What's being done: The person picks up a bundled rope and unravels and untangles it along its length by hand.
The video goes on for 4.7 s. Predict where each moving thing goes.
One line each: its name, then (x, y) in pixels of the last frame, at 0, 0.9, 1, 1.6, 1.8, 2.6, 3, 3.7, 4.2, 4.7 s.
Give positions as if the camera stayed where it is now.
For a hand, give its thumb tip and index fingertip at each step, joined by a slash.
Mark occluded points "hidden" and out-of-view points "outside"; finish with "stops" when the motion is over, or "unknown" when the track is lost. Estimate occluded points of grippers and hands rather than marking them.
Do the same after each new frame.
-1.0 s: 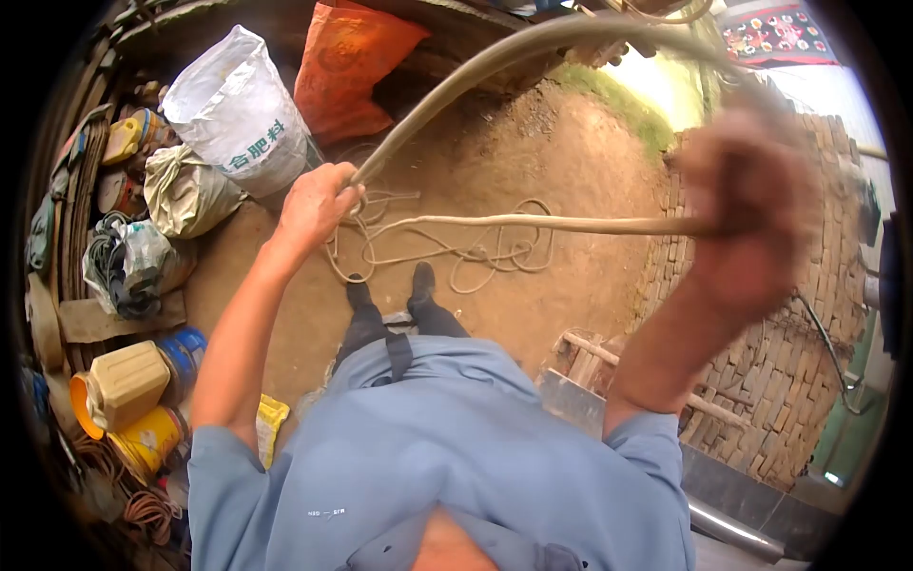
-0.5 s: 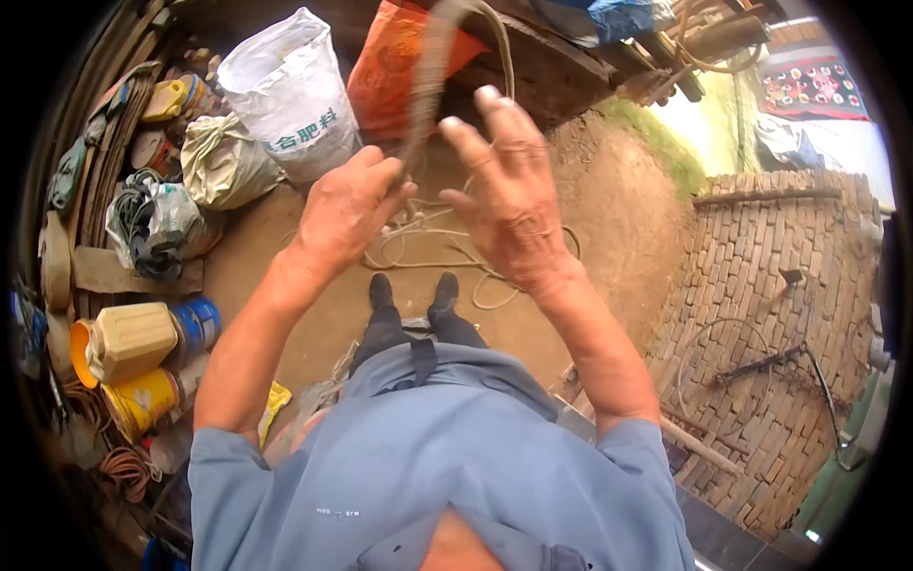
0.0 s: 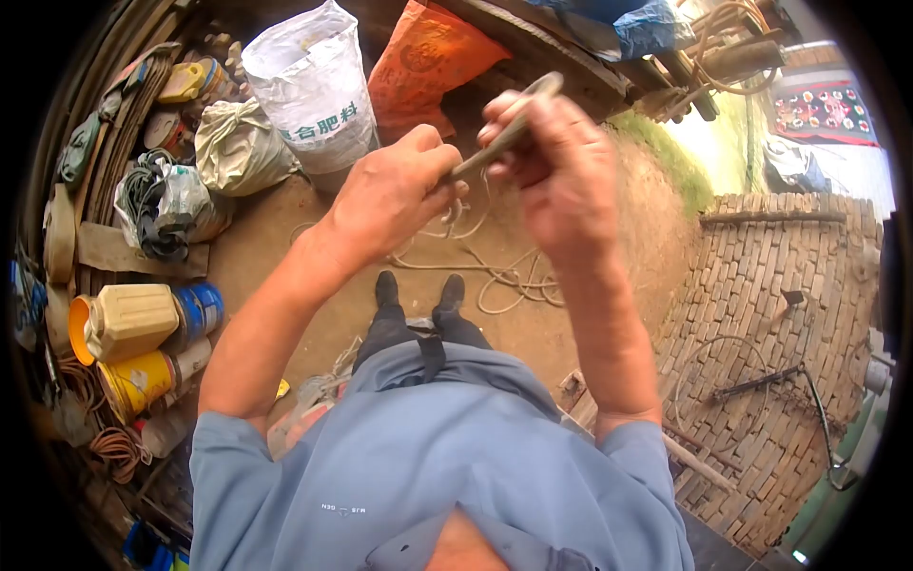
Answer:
long beige rope: (478, 160) (474, 141) (485, 140) (473, 181) (470, 198) (476, 176) (584, 248) (514, 228) (505, 203) (573, 272)
left hand: (450, 186)/(441, 175) (442, 162)/(438, 152) (436, 175)/(432, 167) (422, 164)/(417, 160) (401, 158)/(395, 157) (428, 117)/(422, 111) (376, 4)/outside (319, 200)/(319, 190) (378, 257)/(380, 243) (491, 284)/(482, 233)
right hand: (552, 97)/(515, 103) (528, 126)/(503, 110) (666, 96)/(632, 67) (703, 100)/(654, 81) (834, 162)/(801, 111) (847, 167)/(810, 117) (815, 188)/(792, 151) unknown

